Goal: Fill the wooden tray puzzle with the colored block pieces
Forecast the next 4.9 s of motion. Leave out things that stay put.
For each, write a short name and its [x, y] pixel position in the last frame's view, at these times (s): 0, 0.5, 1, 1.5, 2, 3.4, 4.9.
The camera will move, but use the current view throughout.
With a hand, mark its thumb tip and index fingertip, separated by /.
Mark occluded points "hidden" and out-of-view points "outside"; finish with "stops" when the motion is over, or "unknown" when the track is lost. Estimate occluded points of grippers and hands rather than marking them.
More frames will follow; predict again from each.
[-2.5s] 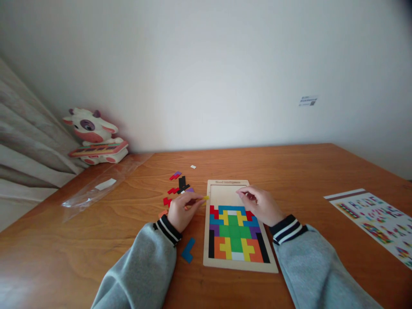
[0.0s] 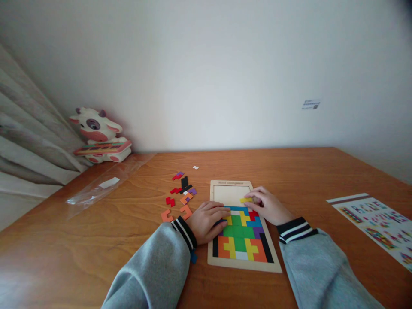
yellow T-shaped block: [247, 201] [246, 198] [253, 195] [264, 191] [264, 192] [219, 197] [201, 203]
blue L-shaped block: [194, 257] [194, 257] [194, 257] [194, 257] [189, 229] [205, 199] [205, 199]
orange U-shaped block: [186, 198] [186, 198] [186, 198] [186, 198] [186, 198] hidden [172, 201]
left hand: [226, 224]/[233, 216] [223, 223]/[228, 218] [220, 220]/[226, 216] [184, 270]/[192, 219] [196, 238]/[196, 220] [197, 203]/[199, 192] [179, 201]/[178, 191]
right hand: [245, 202]/[245, 199] [244, 199]/[247, 197] [248, 195]/[248, 191] [259, 189]/[259, 187] [259, 191]/[258, 188] [224, 200]/[220, 200] [197, 246]/[195, 245]

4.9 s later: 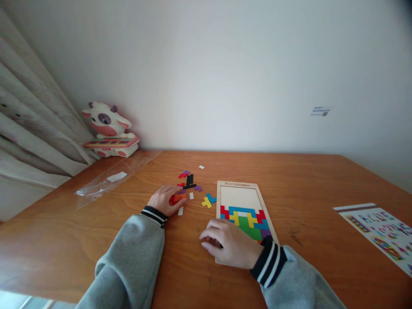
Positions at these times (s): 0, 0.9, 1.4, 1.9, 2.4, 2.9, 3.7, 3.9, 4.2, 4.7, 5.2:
purple block: [182, 191] [185, 195] [188, 194] [194, 197] [196, 196] [217, 202] [258, 205] [258, 205] [257, 205] [260, 208] hidden
purple block: [199, 188] [194, 201] [195, 209] [196, 217] [199, 219] [199, 219] [199, 219] [199, 219] [199, 219] [199, 219] [207, 215]
left hand: [185, 199]/[184, 188] [185, 198]/[186, 193] [186, 195]/[189, 191] [192, 198]/[195, 195] [193, 199]/[197, 194] [205, 214]/[208, 208] [203, 221]/[207, 216] [204, 221]/[207, 217] [204, 221]/[207, 217] [204, 221]/[208, 217] [209, 217]/[215, 212]
right hand: [204, 243]/[201, 243] [195, 211]/[192, 207] [192, 219]/[184, 216] [190, 221]/[192, 216] [194, 215]/[198, 206] [219, 200]/[218, 201] [260, 201]/[256, 203] [261, 204]/[256, 203] [260, 204]/[255, 202] [258, 203]/[258, 207] [246, 204]/[241, 210]

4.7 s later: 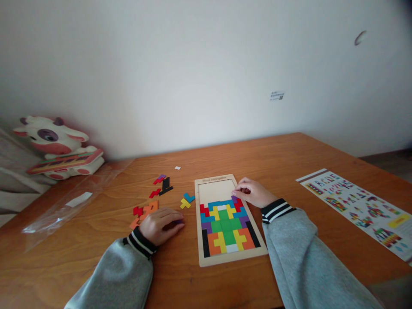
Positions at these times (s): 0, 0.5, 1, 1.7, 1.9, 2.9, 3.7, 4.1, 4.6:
purple block: [178, 222] [184, 218] [191, 195] [203, 197] [202, 203] hidden [202, 206] stops
left hand: [181, 224]/[185, 219] [185, 219]/[189, 213] [186, 191]/[188, 189] [197, 201]/[198, 198] [198, 206]/[201, 200] [203, 213]/[209, 205] [155, 204]/[159, 201] [149, 205]/[150, 200] [169, 220]/[164, 212]
right hand: [233, 193]/[235, 196] [220, 197]/[218, 203] [217, 194]/[216, 197] [203, 195]/[202, 194] [203, 197]/[201, 199] [228, 175]/[227, 182] [225, 194]/[227, 199] [221, 200]/[220, 204] [228, 187]/[227, 190]

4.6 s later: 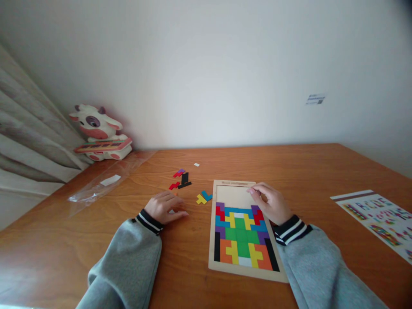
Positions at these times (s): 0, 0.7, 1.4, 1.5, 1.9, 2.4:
yellow T-shaped block: [201, 200] [201, 200] [201, 206] [199, 207] [195, 209] [196, 209]
blue L-shaped block: [207, 197] [207, 197] [206, 203] [205, 204] [201, 204] [199, 201]
left hand: [187, 213]/[183, 204] [194, 210]/[200, 204] [202, 212]/[206, 201] [202, 211]/[206, 202] [200, 207]/[201, 199] [195, 186]/[188, 173]

